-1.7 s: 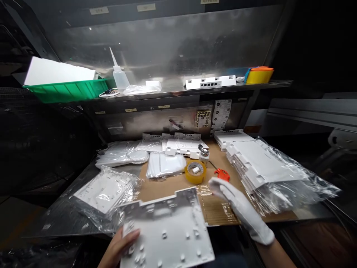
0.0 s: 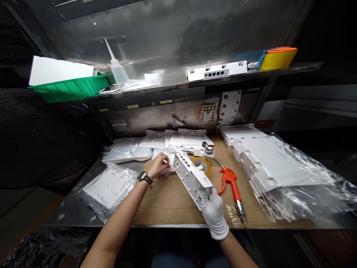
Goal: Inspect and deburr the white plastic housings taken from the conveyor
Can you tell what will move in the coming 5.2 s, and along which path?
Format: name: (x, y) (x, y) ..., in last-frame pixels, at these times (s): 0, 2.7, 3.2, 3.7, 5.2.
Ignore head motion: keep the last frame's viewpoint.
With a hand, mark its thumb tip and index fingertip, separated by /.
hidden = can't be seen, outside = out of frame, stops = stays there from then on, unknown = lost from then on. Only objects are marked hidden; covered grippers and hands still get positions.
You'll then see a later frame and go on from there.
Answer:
white plastic housing: (191, 176) (199, 170) hidden hidden hidden
clear plastic bag: (167, 160) (191, 171) hidden hidden hidden
left hand: (168, 164)/(167, 164) (202, 205)/(206, 173) (206, 259)/(215, 244) (118, 217)/(123, 201) unknown
right hand: (201, 186)/(199, 185) (213, 185)/(206, 171) unknown

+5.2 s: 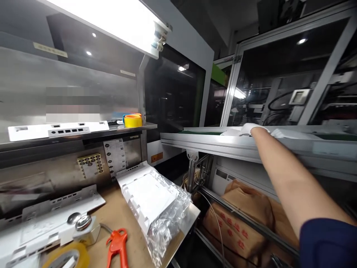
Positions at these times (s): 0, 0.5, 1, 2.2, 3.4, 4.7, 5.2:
white plastic housing: hidden (229, 120) (124, 178) outside outside outside hidden
small white wiping pad: (68, 267) (68, 267) (68, 267) (68, 267) (68, 267) (68, 267) outside

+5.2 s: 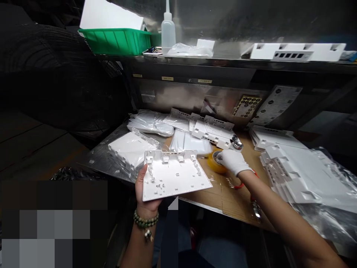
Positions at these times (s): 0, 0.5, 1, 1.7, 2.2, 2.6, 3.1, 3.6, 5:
white plastic housing: (175, 176) (177, 164) (185, 162) (186, 162) (186, 161) (179, 166) (180, 170) (190, 184) (207, 194)
small white wiping pad: (217, 158) (236, 144) (189, 181) (182, 186) (215, 170) (224, 171) (230, 166) (227, 153) (221, 148)
left hand: (147, 165)/(160, 161) (152, 158)/(166, 151) (162, 153)/(175, 145) (165, 153)/(177, 145) (153, 157)/(167, 148) (145, 161)/(159, 150) (145, 163)/(160, 151) (157, 171)/(175, 165) (184, 170)/(193, 162)
right hand: (217, 159)/(219, 160) (238, 143)/(239, 144) (195, 179)/(193, 176) (185, 191)/(181, 189) (216, 173)/(215, 169) (226, 175)/(223, 172) (232, 168)/(230, 165) (232, 155)/(230, 150) (221, 152)/(223, 146)

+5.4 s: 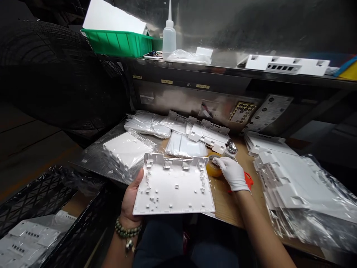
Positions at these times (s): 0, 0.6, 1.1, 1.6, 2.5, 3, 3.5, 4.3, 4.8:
white plastic housing: (175, 185) (174, 182) (96, 246) (126, 218) (104, 234) (126, 220) (150, 205) (253, 201) (255, 203)
red air blow gun: (247, 181) (228, 204) (206, 232) (172, 249) (180, 249) (209, 227) (243, 175) hidden hidden
left hand: (144, 169)/(168, 165) (140, 168)/(160, 163) (57, 242)/(78, 230) (114, 232)/(113, 223) (97, 253)/(94, 242) unknown

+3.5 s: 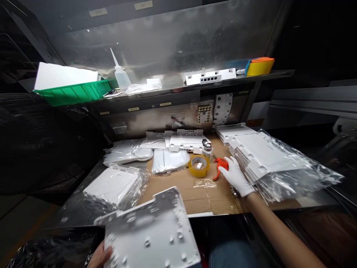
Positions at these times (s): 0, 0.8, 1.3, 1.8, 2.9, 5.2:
white plastic housing: (151, 234) (237, 184) (240, 185) hidden (200, 165) (272, 148)
clear plastic bag: hidden (171, 159) (171, 159) (173, 159) (174, 155) (269, 164)
left hand: (119, 233)/(118, 214) (176, 167)/(177, 166) (174, 165)/(174, 162) (172, 159)/(170, 157) (169, 157)/(178, 147) unknown
right hand: (220, 164)/(224, 155) (269, 188)/(244, 182) (273, 187)/(251, 181) unknown

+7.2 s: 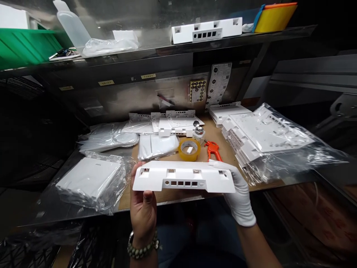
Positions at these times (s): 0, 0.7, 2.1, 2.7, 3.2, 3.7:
white plastic housing: (183, 178) (198, 189) (186, 178) (188, 175) (145, 178) (141, 175)
small white wiping pad: (190, 150) (190, 150) (190, 150) (190, 150) (187, 149) (161, 171)
left hand: (144, 189)/(136, 167) (149, 168)/(169, 161) (167, 180)/(164, 179) (130, 174)/(147, 166) (115, 184)/(127, 170) (116, 175)/(131, 161)
right hand: (214, 177)/(217, 166) (232, 186)/(230, 178) (224, 178)/(222, 164) (224, 184)/(224, 179) (188, 151)/(187, 150) (159, 177)/(154, 171)

